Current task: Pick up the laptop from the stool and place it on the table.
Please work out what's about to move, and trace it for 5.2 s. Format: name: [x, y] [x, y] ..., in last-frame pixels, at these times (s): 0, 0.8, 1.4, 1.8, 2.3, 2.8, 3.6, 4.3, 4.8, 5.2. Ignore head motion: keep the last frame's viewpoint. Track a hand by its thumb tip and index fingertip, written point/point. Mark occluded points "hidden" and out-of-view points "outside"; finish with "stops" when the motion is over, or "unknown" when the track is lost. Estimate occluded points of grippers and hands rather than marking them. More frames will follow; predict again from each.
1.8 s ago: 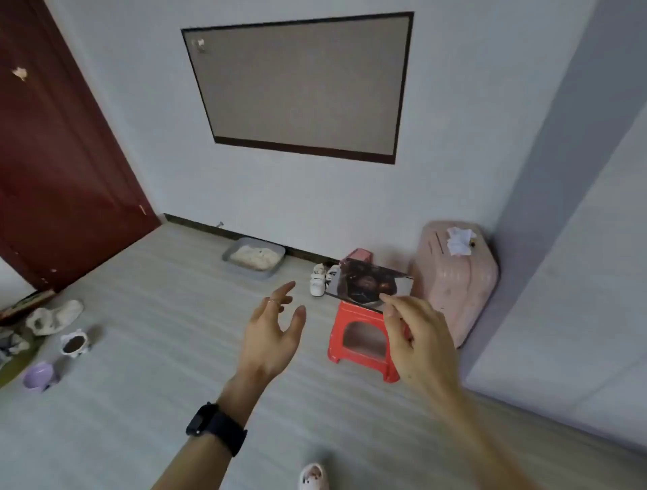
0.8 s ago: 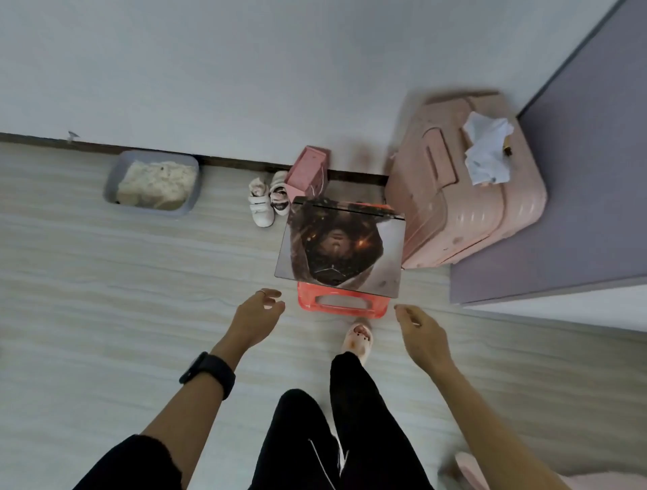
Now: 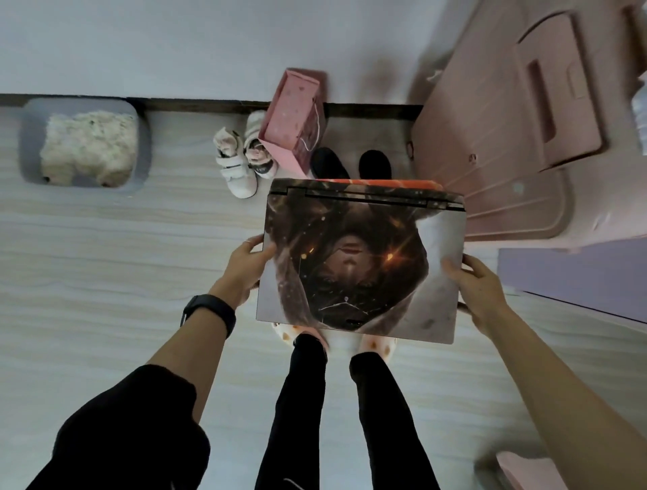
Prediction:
laptop with printed face artwork on lid: [361, 259] [211, 457] outside outside outside outside outside outside outside outside
left hand: [280, 244]/[269, 239] outside/[70, 477] outside outside outside outside outside outside outside outside
right hand: [444, 257]/[447, 255] [346, 384]/[344, 344] outside outside outside outside outside outside outside outside

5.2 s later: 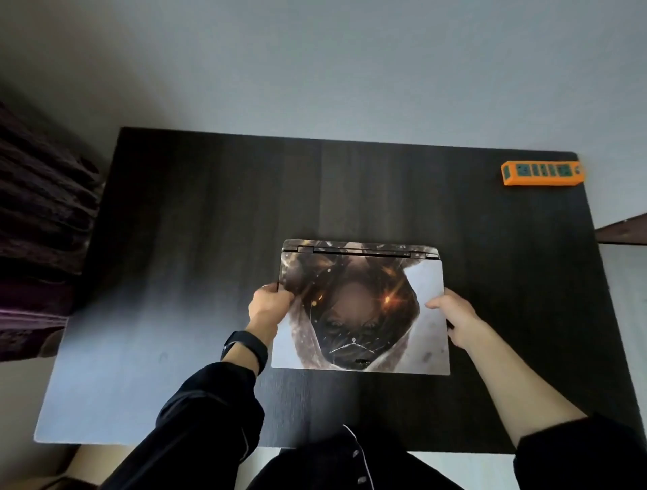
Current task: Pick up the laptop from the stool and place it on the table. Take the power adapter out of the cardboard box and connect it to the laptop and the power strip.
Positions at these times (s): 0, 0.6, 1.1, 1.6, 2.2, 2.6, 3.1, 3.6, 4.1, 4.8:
laptop with printed face artwork on lid: [361, 305] [360, 303] [362, 305] [365, 254] [364, 235] stops
left hand: [289, 294]/[285, 288] [303, 383]/[295, 339] [286, 377]/[300, 335] [298, 317]/[306, 279] [300, 294]/[305, 261] [299, 314]/[302, 274] outside/[332, 452] outside outside outside
right hand: [426, 306]/[433, 290] [422, 391]/[438, 342] [422, 383]/[447, 343] [423, 316]/[441, 269] [421, 295]/[439, 250] [426, 329]/[451, 282] [413, 445]/[396, 419] outside outside outside

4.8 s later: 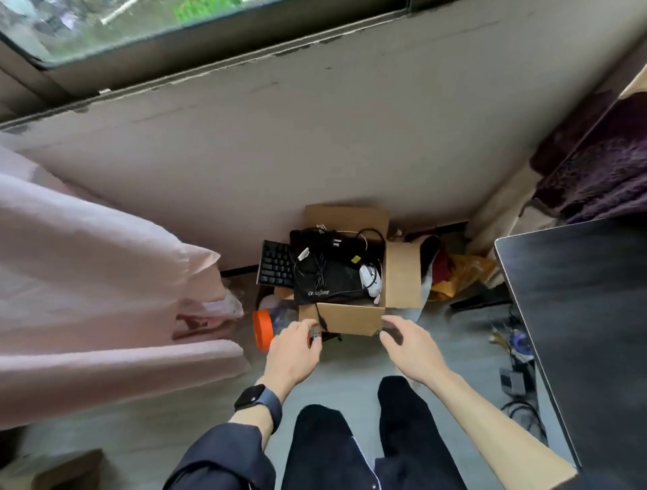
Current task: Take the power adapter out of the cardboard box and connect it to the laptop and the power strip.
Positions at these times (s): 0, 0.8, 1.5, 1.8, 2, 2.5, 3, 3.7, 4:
black power adapter with cables: [339, 250] [348, 248] [347, 236] [351, 227] [351, 205] [401, 159] outside hidden hidden
left hand: [317, 337]/[315, 322] [332, 254]/[343, 232] [321, 239]/[333, 230] [325, 225]/[342, 217] [327, 205]/[334, 198] [382, 129]/[389, 117] outside unknown
right hand: [384, 332]/[382, 317] [360, 284]/[371, 288] [366, 268]/[363, 272] [382, 258]/[377, 265] [396, 251]/[390, 257] [490, 259]/[477, 258] outside unknown

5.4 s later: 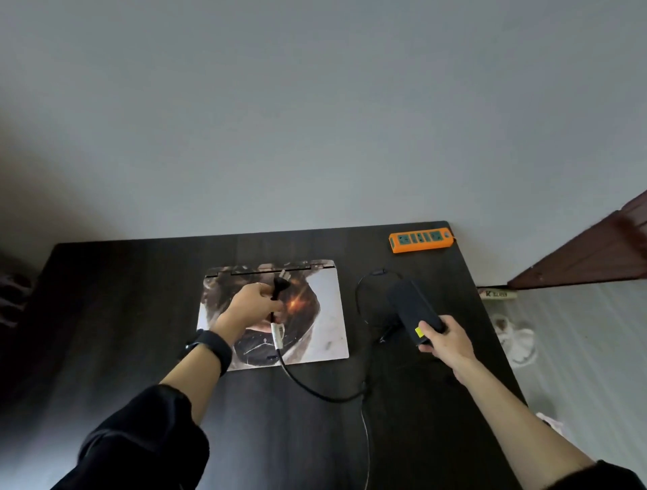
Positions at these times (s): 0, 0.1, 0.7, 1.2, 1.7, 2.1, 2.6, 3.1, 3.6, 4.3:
black power adapter with cables: [416, 309] [423, 302] [414, 281] [417, 271] [410, 277] [408, 280] [396, 280] [398, 294] [382, 265] [337, 231]
left hand: [281, 310]/[280, 303] [305, 303]/[303, 300] [367, 319]/[356, 302] [413, 289]/[398, 277] [371, 358]/[362, 352] [353, 363]/[349, 360] [365, 355]/[361, 353] [337, 354]/[348, 357] [225, 227]/[223, 234] [209, 203]/[213, 208]
right hand: [420, 322]/[428, 321] [427, 314]/[436, 311] [445, 307]/[429, 286] [413, 302]/[404, 310] [438, 286]/[437, 295] [415, 305]/[427, 286] [394, 308]/[419, 292] [396, 320]/[423, 308] [387, 293]/[412, 269] [358, 243]/[362, 232]

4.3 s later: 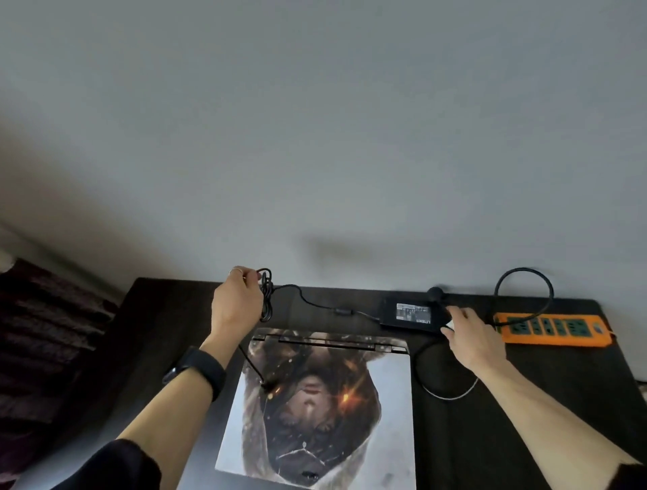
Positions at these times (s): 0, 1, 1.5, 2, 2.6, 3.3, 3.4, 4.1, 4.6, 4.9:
laptop with printed face artwork on lid: [323, 406] [323, 406] [323, 406] [323, 406] [323, 406] [323, 406] [323, 406] [324, 411] [317, 424] [308, 428]
left hand: [248, 272]/[254, 276] [269, 279]/[272, 279] [281, 296]/[282, 273] [332, 325]/[333, 325] [339, 324]/[340, 322] [342, 325]/[349, 322] [343, 325]/[350, 322] [341, 325]/[348, 321] [339, 340]/[345, 335] [326, 351]/[334, 343]
right hand: [443, 326]/[450, 309] [309, 362]/[308, 380] [332, 330]/[332, 327] [349, 341]/[357, 330] [362, 347]/[366, 340] [361, 345]/[366, 340] [362, 345]/[367, 340] [336, 362]/[364, 336] [333, 388]/[361, 355] [318, 408]/[351, 365]

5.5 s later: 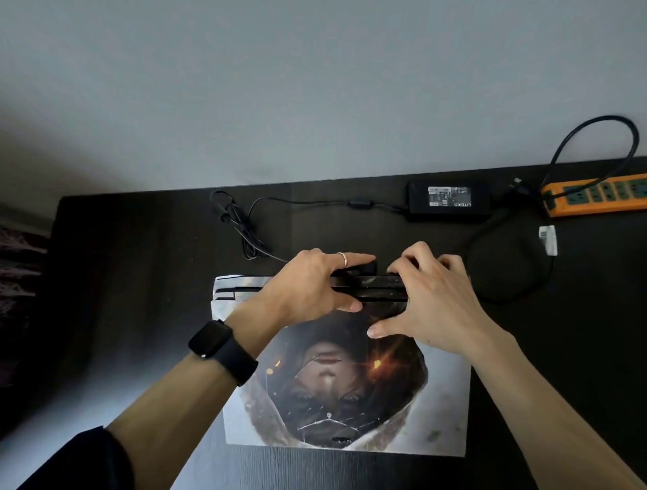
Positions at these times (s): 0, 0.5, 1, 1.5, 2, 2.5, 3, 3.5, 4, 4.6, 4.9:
laptop with printed face artwork on lid: [342, 364] [338, 350] [338, 355] [585, 288] stops
black power adapter with cables: [449, 199] [447, 198] [447, 198] [447, 198] [447, 198] [435, 198] [494, 194] [453, 196] [484, 194] [485, 194] [490, 194]
orange power strip: [603, 195] [603, 195] [603, 195] [603, 195] [603, 195] [603, 195] [625, 194] [601, 209] [619, 233] stops
left hand: [358, 305]/[373, 254] [340, 284]/[320, 259] [323, 280]/[303, 267] [382, 278]/[376, 253] [498, 218]/[489, 196] [519, 191]/[504, 174] outside [539, 186]/[560, 163] [611, 224]/[606, 214] [595, 230]/[592, 217] [609, 232]/[605, 222]
right hand: [365, 336]/[388, 279] [364, 312]/[379, 270] [379, 297]/[407, 256] [411, 284]/[410, 266] [535, 280]/[528, 263] [599, 264]/[602, 249] [618, 216]/[625, 200] [617, 220]/[629, 202] [632, 243]/[645, 224] stops

